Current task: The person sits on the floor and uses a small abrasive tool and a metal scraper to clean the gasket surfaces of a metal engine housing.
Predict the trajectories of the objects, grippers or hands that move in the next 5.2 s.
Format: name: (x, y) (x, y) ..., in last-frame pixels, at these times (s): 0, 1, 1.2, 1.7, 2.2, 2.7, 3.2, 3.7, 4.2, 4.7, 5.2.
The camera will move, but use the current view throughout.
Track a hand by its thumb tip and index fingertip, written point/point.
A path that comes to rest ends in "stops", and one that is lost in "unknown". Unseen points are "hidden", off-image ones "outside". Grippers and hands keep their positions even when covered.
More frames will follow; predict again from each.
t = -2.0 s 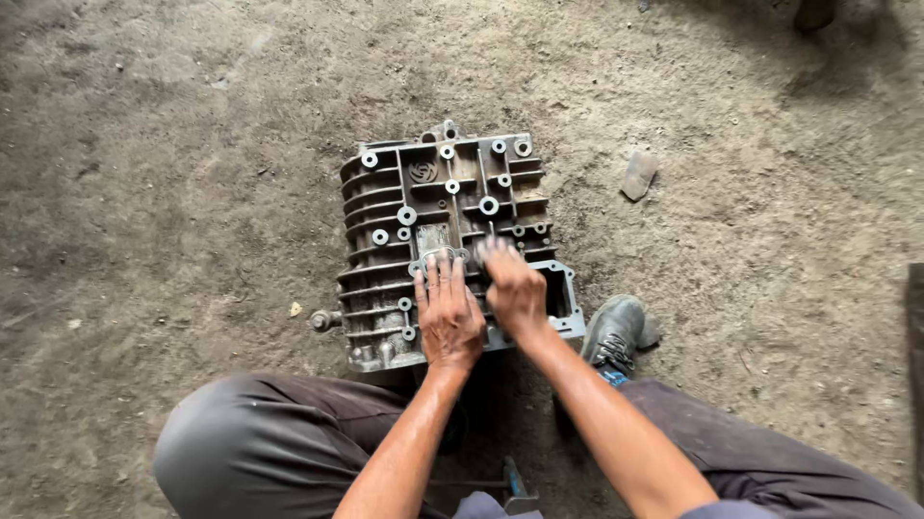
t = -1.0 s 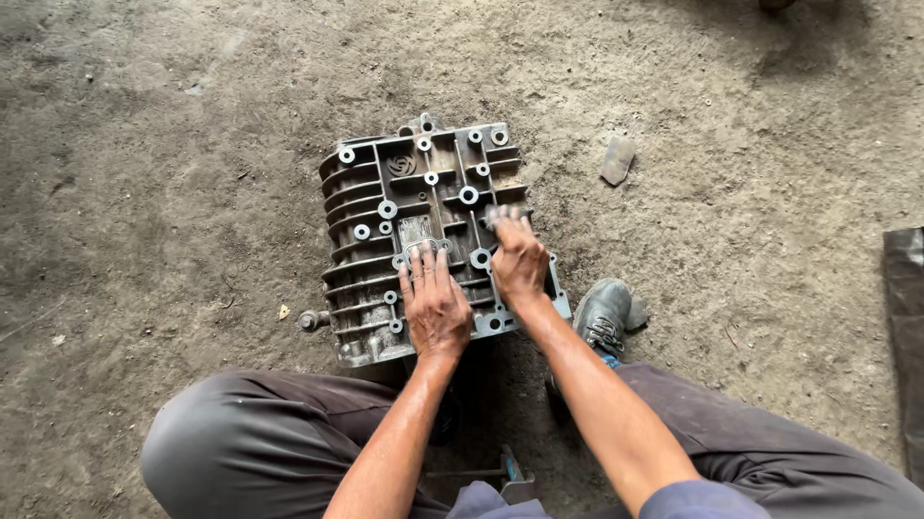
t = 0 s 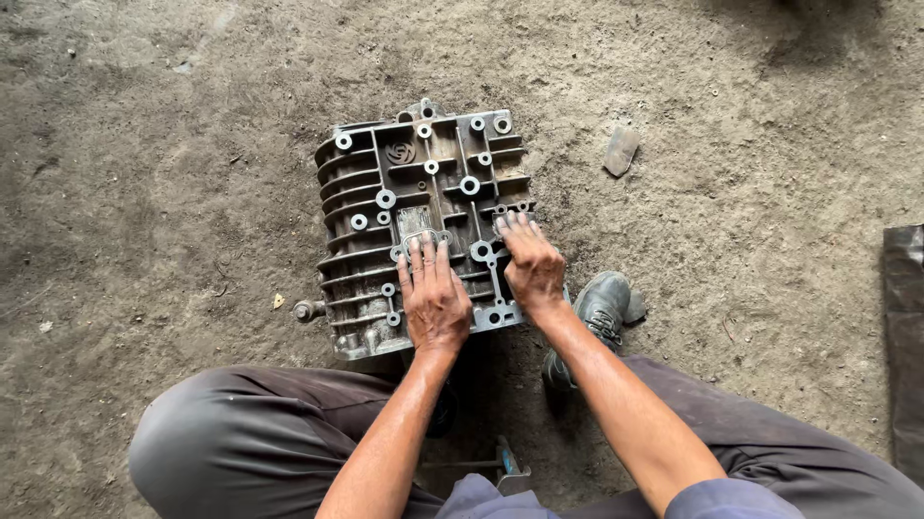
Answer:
small gray piece of sandpaper: (510, 223) (521, 250) (513, 250) (535, 245) (487, 270) (481, 250) (486, 255) (505, 256) (549, 264) (521, 309) (495, 323)
right hand: (527, 241)/(501, 218) (537, 276)/(514, 252) (524, 280)/(506, 259) (542, 248)/(527, 236) (502, 275)/(479, 259) (489, 270)/(475, 242) (496, 279)/(479, 249) (521, 269)/(507, 256) (554, 293)/(546, 259) (532, 332)/(513, 304) (515, 341)/(496, 317)

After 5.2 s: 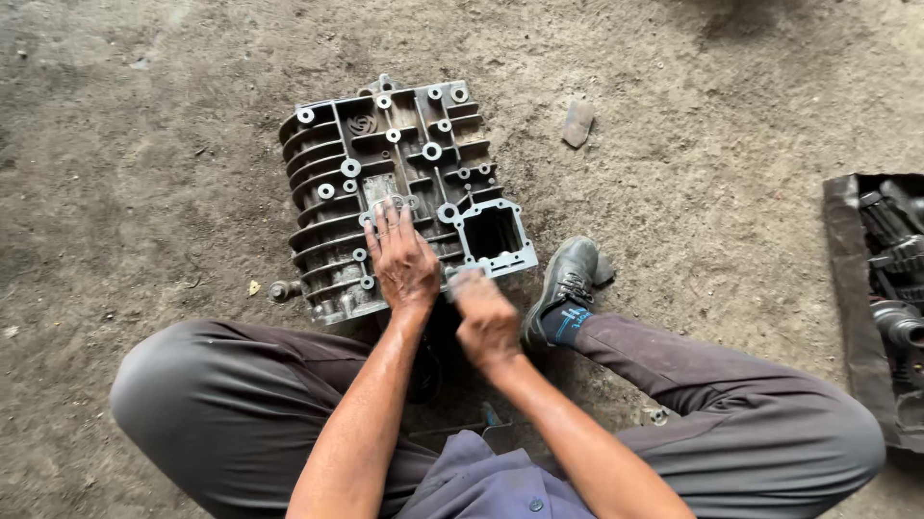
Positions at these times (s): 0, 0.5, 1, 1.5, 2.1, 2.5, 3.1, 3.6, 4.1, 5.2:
small gray piece of sandpaper: (463, 281) (464, 278) (499, 258) (457, 259) (468, 268) (508, 253) (500, 268) (471, 276) (510, 256) (495, 195)
right hand: (484, 297)/(463, 276) (479, 294)/(462, 274) (499, 281)/(486, 270) (465, 288)/(447, 258) (478, 287)/(458, 260) (512, 272)/(502, 248) (503, 287)/(489, 266) (487, 288)/(469, 268) (524, 270)/(504, 249) (500, 206)/(491, 194)

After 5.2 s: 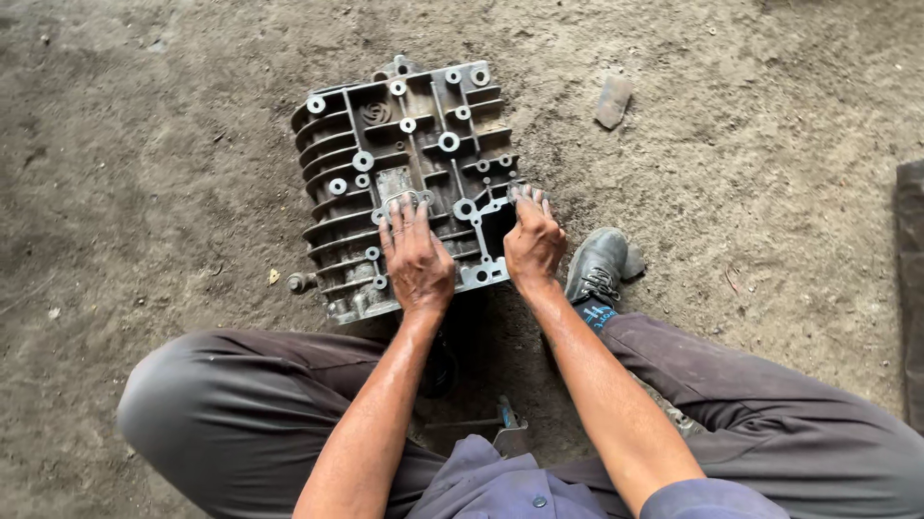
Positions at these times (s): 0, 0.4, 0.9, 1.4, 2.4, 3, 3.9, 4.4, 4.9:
small gray piece of sandpaper: (523, 196) (470, 208) (460, 203) (459, 214) (545, 267) (532, 283) (527, 315) (507, 267) (508, 252)
left hand: (428, 233)/(420, 201) (422, 233)/(395, 196) (419, 233)/(386, 194) (423, 234)/(393, 195) (425, 245)/(404, 214) (524, 297)/(512, 279) (508, 321)/(512, 318) (500, 288)/(500, 270) (503, 280)/(502, 252)
right hand: (527, 208)/(518, 194) (487, 218)/(462, 200) (478, 223)/(452, 199) (470, 224)/(449, 207) (555, 262)/(552, 250) (541, 273)/(533, 257) (540, 316)/(528, 298) (527, 288)/(512, 266) (521, 277)/(513, 253)

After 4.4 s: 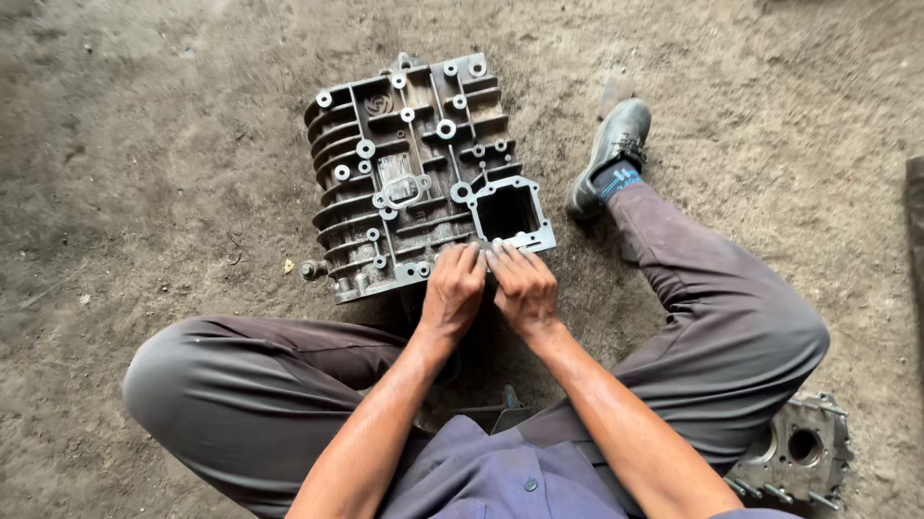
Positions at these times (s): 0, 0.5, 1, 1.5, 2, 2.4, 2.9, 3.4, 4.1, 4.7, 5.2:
small gray piece of sandpaper: (487, 249) (491, 236) (493, 248) (498, 244) (487, 236) (479, 249) (485, 266) (482, 270) (471, 252) (456, 242) (461, 238)
left hand: (479, 269)/(481, 252) (485, 263)/(485, 237) (489, 275)/(491, 245) (492, 273)/(493, 244) (482, 258)/(480, 239) (480, 270)/(478, 260) (482, 280)/(481, 281) (477, 283)/(474, 283) (466, 264)/(464, 262) (456, 258)/(448, 236) (453, 256)/(453, 235)
right hand: (505, 270)/(492, 249) (502, 260)/(495, 237) (502, 272)/(501, 243) (502, 273)/(501, 244) (498, 258)/(493, 234) (489, 275)/(482, 246) (497, 287)/(491, 269) (484, 274)/(492, 275) (474, 259)/(479, 256) (463, 255)/(460, 244) (476, 249)/(468, 232)

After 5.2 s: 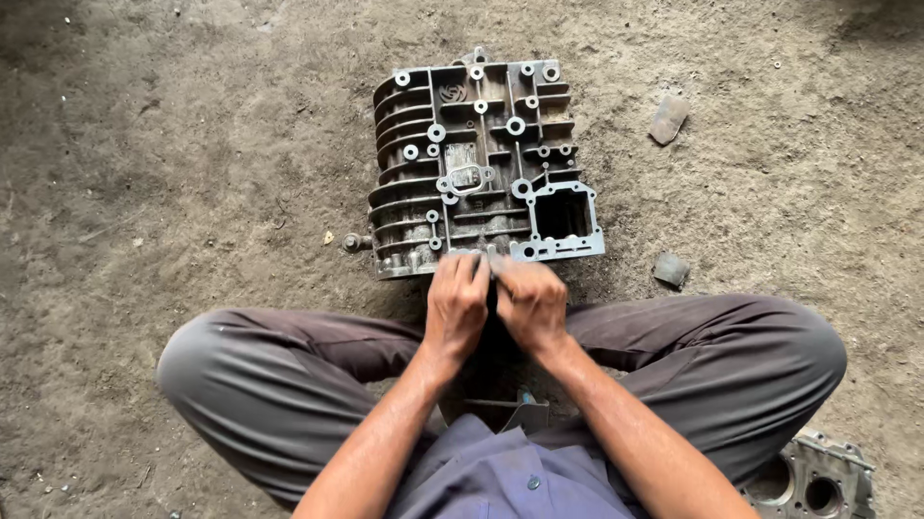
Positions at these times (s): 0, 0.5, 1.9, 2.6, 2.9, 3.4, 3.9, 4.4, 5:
small gray piece of sandpaper: (488, 261) (476, 256) (483, 305) (489, 303) (498, 299) (509, 269) (505, 252) stops
left hand: (478, 278)/(481, 257) (471, 274)/(469, 253) (464, 318)/(470, 310) (460, 293)/(463, 303) (482, 298)/(473, 297) (447, 278)/(426, 259) (438, 266)/(386, 227) (443, 272)/(385, 223) (470, 262)/(386, 232)
right hand: (501, 274)/(495, 256) (489, 280)/(481, 256) (506, 301)/(498, 285) (495, 295)/(498, 293) (489, 294)/(496, 289) (497, 261)/(506, 256) (494, 252)/(508, 260) (489, 253)/(500, 253) (492, 246)/(503, 239)

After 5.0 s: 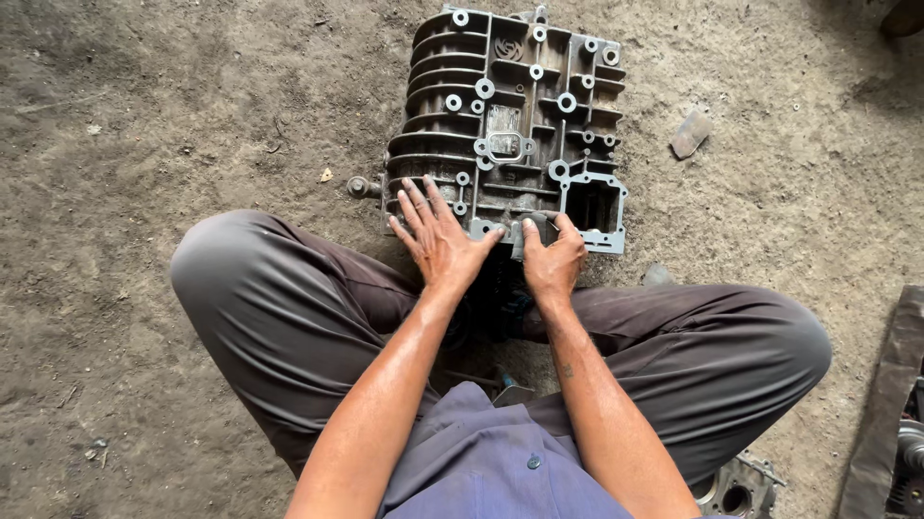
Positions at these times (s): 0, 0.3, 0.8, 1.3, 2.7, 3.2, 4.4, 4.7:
small gray piece of sandpaper: (534, 234) (540, 229) (539, 231) (538, 236) (490, 219) (485, 216) stops
left hand: (501, 233)/(419, 178) (480, 240)/(453, 220) (487, 247)/(479, 247) (492, 247)/(493, 238) (444, 172)/(408, 146) (448, 155)/(411, 149) (438, 161)/(414, 145) (441, 164)/(416, 146)
right hand: (528, 222)/(539, 218) (532, 219)/(541, 216) (531, 219)/(537, 217) (529, 224)/(537, 221) (473, 216)/(495, 222) (470, 216)/(490, 214) (476, 208)/(489, 202) (475, 208)/(487, 213)

